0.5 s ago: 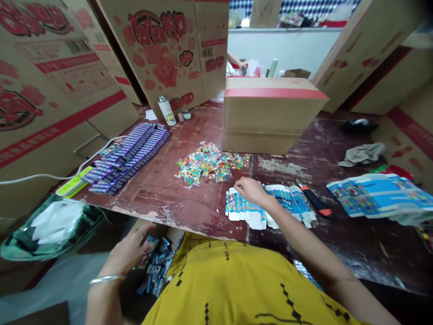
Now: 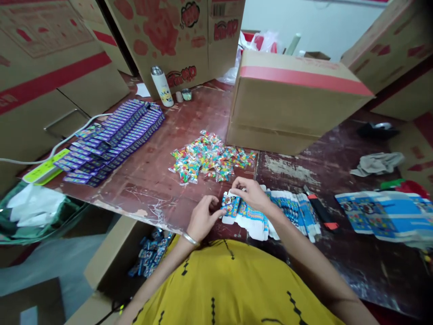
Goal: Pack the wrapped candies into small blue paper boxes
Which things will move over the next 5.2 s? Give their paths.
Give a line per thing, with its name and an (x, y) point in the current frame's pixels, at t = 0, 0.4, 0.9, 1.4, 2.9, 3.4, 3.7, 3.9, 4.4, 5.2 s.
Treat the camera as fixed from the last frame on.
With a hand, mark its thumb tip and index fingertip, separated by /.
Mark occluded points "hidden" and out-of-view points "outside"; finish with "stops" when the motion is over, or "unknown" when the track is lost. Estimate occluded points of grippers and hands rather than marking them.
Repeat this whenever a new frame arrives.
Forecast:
small blue paper box: (231, 206) (218, 201) (231, 206) (217, 195) hidden hidden hidden hidden hidden (221, 190)
small blue paper box: hidden hidden hidden hidden hidden hidden (148, 255) (147, 241) (166, 236) (69, 265)
left hand: (226, 210)/(221, 204) (214, 203)/(221, 194) (216, 222)/(223, 204) (208, 200)/(213, 197) (124, 256)/(124, 259) unknown
right hand: (231, 191)/(233, 193) (223, 192)/(219, 181) (227, 216)/(225, 209) (215, 197)/(218, 185) (99, 216)/(98, 221) (94, 217)/(96, 221) (95, 216)/(94, 223) (96, 216)/(95, 223) (96, 216)/(96, 221) (151, 180)/(149, 168)

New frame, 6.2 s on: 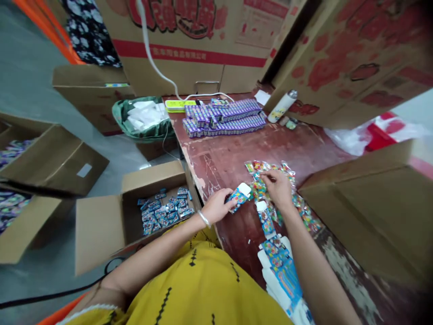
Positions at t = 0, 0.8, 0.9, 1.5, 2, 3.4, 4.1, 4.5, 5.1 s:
small blue paper box: (266, 220) (266, 220) (266, 220) (266, 220) (266, 220) (267, 214) (270, 224) (273, 229) (271, 223)
small blue paper box: (239, 196) (280, 207) (283, 208) (283, 224) (281, 224) hidden hidden hidden hidden
left hand: (237, 203)/(238, 199) (276, 214)/(274, 193) (279, 216)/(277, 193) (285, 229)/(283, 215) (279, 229)/(282, 206) (213, 196)/(208, 193) (279, 225)/(274, 210) (283, 236)/(281, 219) (279, 232)/(278, 221)
right hand: (264, 177)/(261, 175) (295, 208)/(289, 200) (295, 212)/(291, 202) (290, 217)/(290, 215) (288, 214)/(287, 216) (269, 226)/(278, 220) (283, 231)/(286, 217) (288, 233)/(293, 216) (288, 233)/(293, 218)

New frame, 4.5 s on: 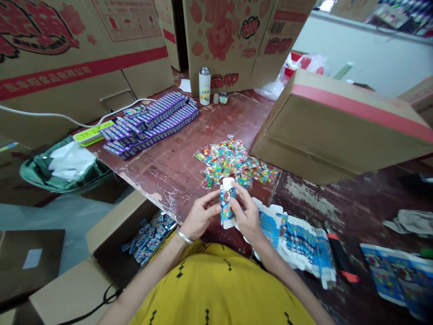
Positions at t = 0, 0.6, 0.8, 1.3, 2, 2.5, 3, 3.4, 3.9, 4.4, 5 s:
small blue paper box: (228, 203) (225, 198) (225, 200) (227, 202) (224, 212) (223, 214) (220, 215) (218, 196) (221, 197) (220, 199) (217, 211)
colorful wrapped candy: hidden hidden hidden hidden hidden hidden hidden (241, 177) (229, 180) hidden hidden
left hand: (225, 207)/(225, 192) (225, 204)/(224, 196) (224, 205)/(223, 198) (222, 206)/(217, 187) (221, 206)/(214, 199) (220, 209)/(218, 198) (218, 205)/(217, 199) (210, 199)/(206, 190) (218, 206)/(216, 199) (226, 210)/(221, 196) (223, 212)/(220, 198)
right hand: (232, 201)/(233, 184) (229, 202)/(230, 186) (229, 201)/(231, 190) (232, 198)/(232, 186) (229, 199)/(229, 196) (224, 196)/(229, 200) (227, 199)/(225, 199) (244, 184)/(239, 181) (236, 183)/(230, 174) (227, 189)/(224, 183) (225, 200)/(229, 198)

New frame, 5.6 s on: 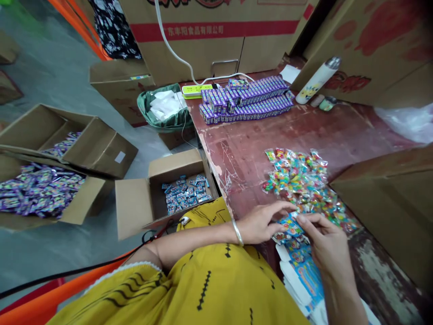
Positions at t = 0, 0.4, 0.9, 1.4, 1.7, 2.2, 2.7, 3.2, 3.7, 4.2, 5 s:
small blue paper box: (290, 227) (279, 221) (228, 167) hidden hidden hidden hidden hidden hidden hidden hidden
small blue paper box: hidden hidden (293, 240) (293, 240) (291, 239) (285, 236) (281, 225) (275, 233) (268, 227) (277, 216) (281, 220)
left hand: (288, 230)/(299, 210) (281, 220)/(289, 208) (229, 172)/(229, 163) (252, 186)/(251, 181) (310, 244)/(301, 240) (307, 248)/(313, 241) (300, 233)/(307, 231) (294, 244)/(302, 239) (290, 251)/(295, 244) (301, 233)/(297, 227) (301, 228)/(301, 214)
right hand: (297, 220)/(299, 220) (288, 217)/(290, 214) (334, 229)/(337, 221) (313, 237)/(316, 228) (332, 243)/(327, 242) (307, 243)/(308, 227) (301, 239)/(311, 218) (302, 241)/(301, 238) (302, 263)/(291, 241) (316, 236)/(310, 229) (311, 223)/(306, 223)

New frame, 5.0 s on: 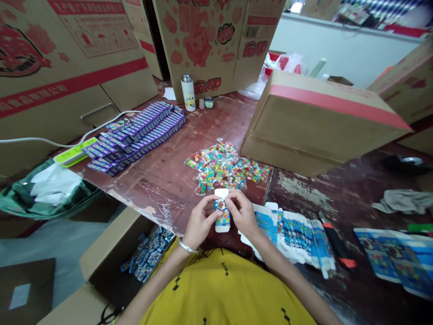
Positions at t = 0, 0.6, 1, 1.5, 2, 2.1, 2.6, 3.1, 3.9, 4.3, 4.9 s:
small blue paper box: (222, 211) (221, 216) (221, 220) (225, 203) (231, 200) (230, 199) (231, 204) (228, 202) (225, 198) (223, 205) (223, 208)
colorful wrapped candy: hidden hidden hidden (258, 170) (235, 184) (232, 185) hidden hidden hidden hidden hidden
left hand: (223, 212)/(220, 200) (221, 215)/(216, 197) (223, 213)/(223, 200) (222, 206)/(216, 194) (229, 211)/(228, 203) (229, 211)/(228, 203) (231, 213)/(228, 205) (230, 210)/(226, 204) (228, 207)/(220, 191) (224, 207)/(214, 194) (222, 211)/(215, 193)
right hand: (228, 202)/(227, 203) (222, 197)/(227, 200) (225, 207)/(225, 209) (260, 169)/(265, 171) (243, 182)/(242, 183) (240, 183)/(239, 185) (235, 187)/(235, 191) (231, 185)/(231, 190) (231, 202)/(232, 189) (229, 197)/(231, 191) (220, 195)/(225, 197)

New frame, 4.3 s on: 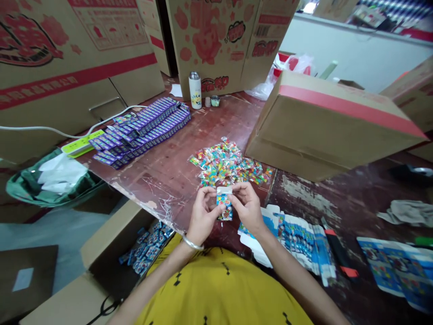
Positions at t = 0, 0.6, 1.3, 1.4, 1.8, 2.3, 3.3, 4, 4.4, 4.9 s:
small blue paper box: (225, 204) (223, 207) (134, 227) hidden hidden hidden hidden hidden hidden hidden
small blue paper box: hidden hidden (247, 220) (247, 220) (247, 220) (236, 214) (222, 216) (219, 208) (218, 207) (213, 219)
left hand: (227, 206)/(216, 193) (224, 210)/(218, 192) (142, 225)/(140, 216) (146, 223)/(144, 213) (234, 225)/(238, 215) (227, 228)/(235, 222) (222, 218)/(232, 209) (222, 209)/(222, 205) (219, 211)/(213, 194) (216, 216)/(207, 204)
right hand: (232, 197)/(234, 191) (223, 194)/(227, 196) (255, 203)/(259, 203) (253, 212)/(259, 206) (260, 218)/(264, 200) (238, 221)/(244, 200) (232, 212)/(228, 195) (226, 208)/(228, 210) (224, 204)/(225, 194) (214, 205)/(219, 205)

